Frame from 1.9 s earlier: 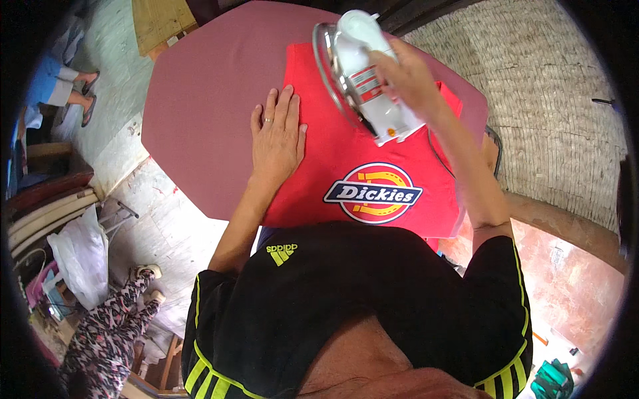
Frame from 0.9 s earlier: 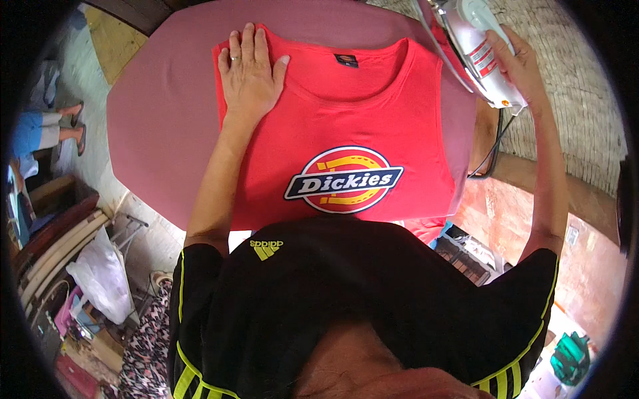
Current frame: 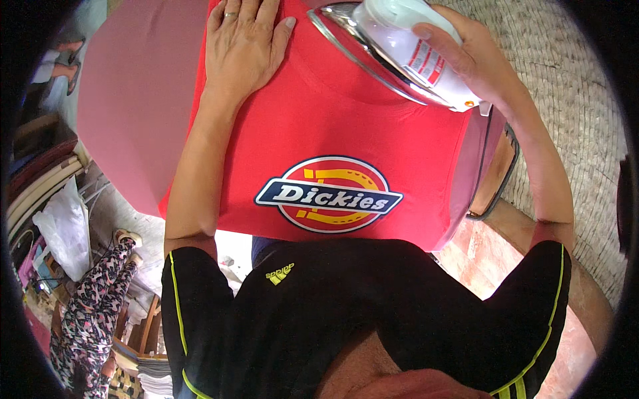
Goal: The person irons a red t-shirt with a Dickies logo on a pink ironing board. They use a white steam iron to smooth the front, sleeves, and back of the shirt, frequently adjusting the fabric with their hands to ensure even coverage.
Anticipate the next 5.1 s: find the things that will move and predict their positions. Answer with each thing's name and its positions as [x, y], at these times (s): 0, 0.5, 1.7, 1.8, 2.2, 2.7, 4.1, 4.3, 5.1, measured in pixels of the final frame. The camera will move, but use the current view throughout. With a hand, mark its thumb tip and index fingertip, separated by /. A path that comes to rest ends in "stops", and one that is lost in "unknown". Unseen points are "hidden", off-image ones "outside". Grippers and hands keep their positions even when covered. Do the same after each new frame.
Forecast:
white steam iron: [401, 55] [389, 61] [476, 151] [472, 157] [455, 160] [467, 152] [453, 241] [445, 242] [452, 255]
left hand: [287, 20]/outside [279, 17]/outside [432, 45]/[444, 34] [436, 43]/[444, 36] [436, 43]/[442, 42] [441, 39]/[442, 39] [433, 96]/[456, 78] [441, 63]/[453, 44] [384, 21]/[391, 22]
right hand: [422, 32]/[413, 17] [400, 47]/[407, 37] [485, 141]/[493, 122] [478, 154]/[482, 135] [464, 174]/[477, 155] [472, 172]/[472, 153] [453, 211]/[452, 207] [442, 217]/[444, 209] [461, 244]/[467, 234]

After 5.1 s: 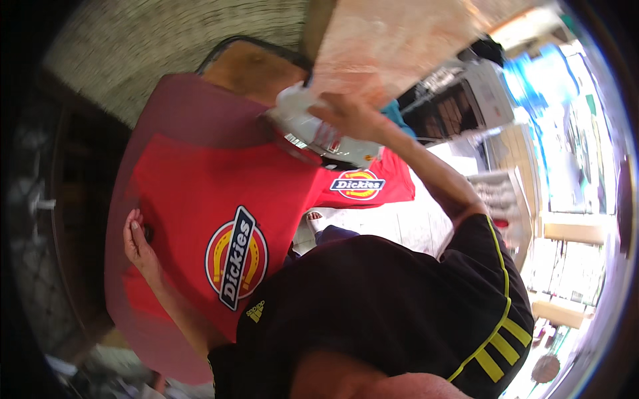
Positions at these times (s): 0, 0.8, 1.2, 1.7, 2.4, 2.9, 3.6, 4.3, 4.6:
white steam iron: [321, 132] [258, 64] [285, 93] [289, 89] [295, 83] stops
red Dickies sleeveless shirt: [220, 224] [229, 238] [225, 236] [221, 234] [354, 271] [411, 244] [363, 151] [340, 167] [342, 167]
left hand: [132, 223]/[133, 211] [238, 360]/[232, 362] [243, 355]/[243, 360] [252, 345]/[247, 340] outside [304, 296]/[297, 275] [296, 202]/[293, 198] [280, 209]/[269, 209] [285, 205]/[270, 200]
right hand: [313, 117]/[310, 103] [234, 45]/[244, 46] [292, 87]/[294, 81] [321, 143]/[322, 143] [473, 175]/[469, 173] [509, 192]/[508, 178] [444, 184]/[442, 183] [415, 201]/[414, 201] [415, 201]/[414, 200]

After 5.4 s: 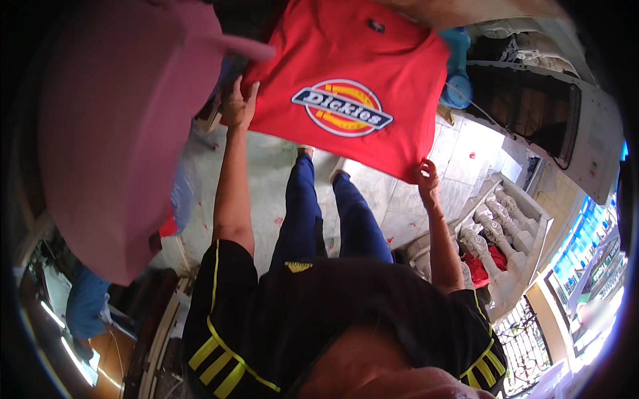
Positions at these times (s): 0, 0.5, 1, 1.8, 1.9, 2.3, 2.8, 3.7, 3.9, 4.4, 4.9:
left hand: [254, 83]/[239, 76] [301, 15]/[285, 10] [299, 13]/outside [376, 154]/[384, 128] [378, 163]/[388, 137] [379, 177]/[394, 154] [349, 69]/[331, 39] [306, 200]/[302, 186] [274, 219]/[269, 211] [269, 246]/[268, 239] [246, 237]/[244, 230]
right hand: [417, 167]/[424, 159] [414, 169]/[420, 165] [417, 170]/[421, 171] [428, 113]/[438, 108] [427, 83]/[439, 79] [440, 49]/[445, 47] [410, 78]/[423, 66] [401, 224]/[405, 219] [400, 197]/[410, 185] [394, 225]/[397, 217] [422, 158]/[422, 155]

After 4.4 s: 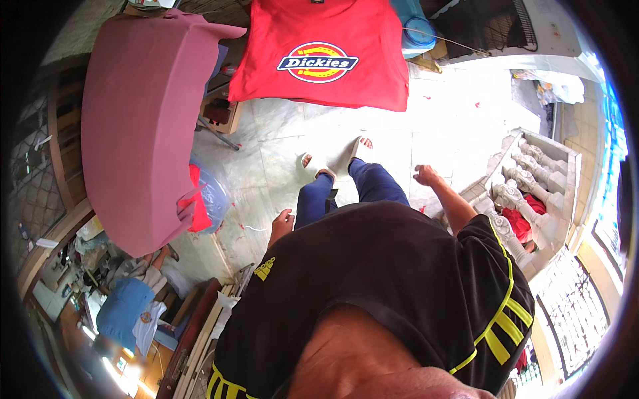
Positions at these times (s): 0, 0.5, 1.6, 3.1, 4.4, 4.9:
red Dickies sleeveless shirt: [198, 202] [198, 202] [198, 202] [198, 202] [198, 202] [179, 202]
left hand: [292, 213]/[290, 208] [269, 209]/[268, 204] [295, 194]/[293, 190] [226, 200]/[222, 178] [200, 217]/[202, 222] [181, 216]/[185, 218]
right hand: [412, 175]/[414, 168] [414, 98]/[415, 98] [411, 92]/[414, 86] [212, 214]/[203, 213] [121, 204]/[114, 192] [121, 204]/[113, 191]

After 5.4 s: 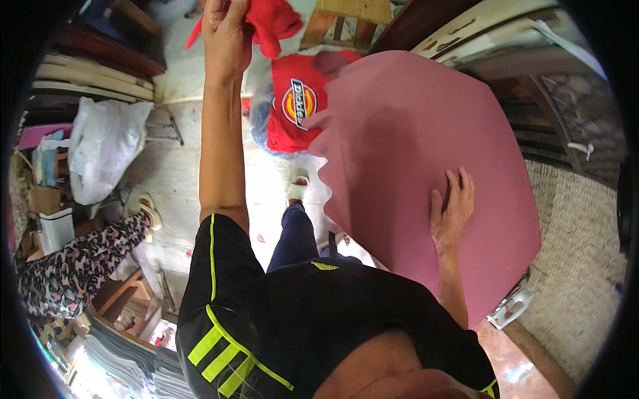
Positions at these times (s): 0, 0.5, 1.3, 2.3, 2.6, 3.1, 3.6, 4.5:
red Dickies sleeveless shirt: [258, 22] [365, 218] [486, 321] [456, 239] [452, 230] [451, 219] [449, 217] [462, 213]
left hand: outside [455, 334]/[440, 343] [434, 283]/[455, 267] [466, 207]/[478, 179] [483, 161]/[475, 152] [430, 247]/[436, 237] [421, 250]/[430, 243] [427, 244]/[437, 238]
right hand: [435, 190]/[450, 171] [437, 337]/[477, 316] outside/[537, 393] [518, 257]/[524, 255] [492, 277]/[498, 275] [457, 297]/[475, 291] [471, 295]/[474, 292] [497, 296]/[496, 296]

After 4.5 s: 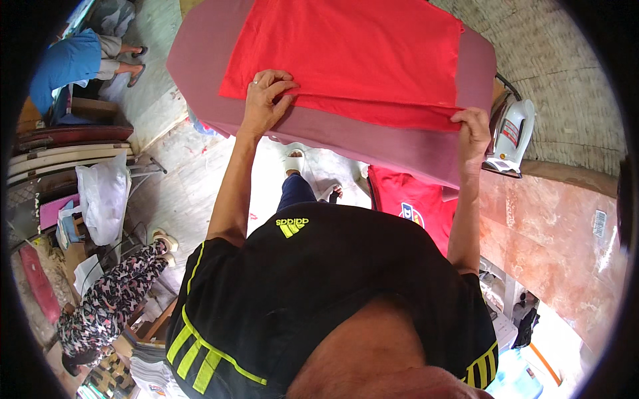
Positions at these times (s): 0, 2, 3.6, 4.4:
red Dickies sleeveless shirt: [344, 60] hidden [34, 232] [364, 50]
left hand: [292, 95]/[294, 83] [110, 377]/[103, 377] unknown

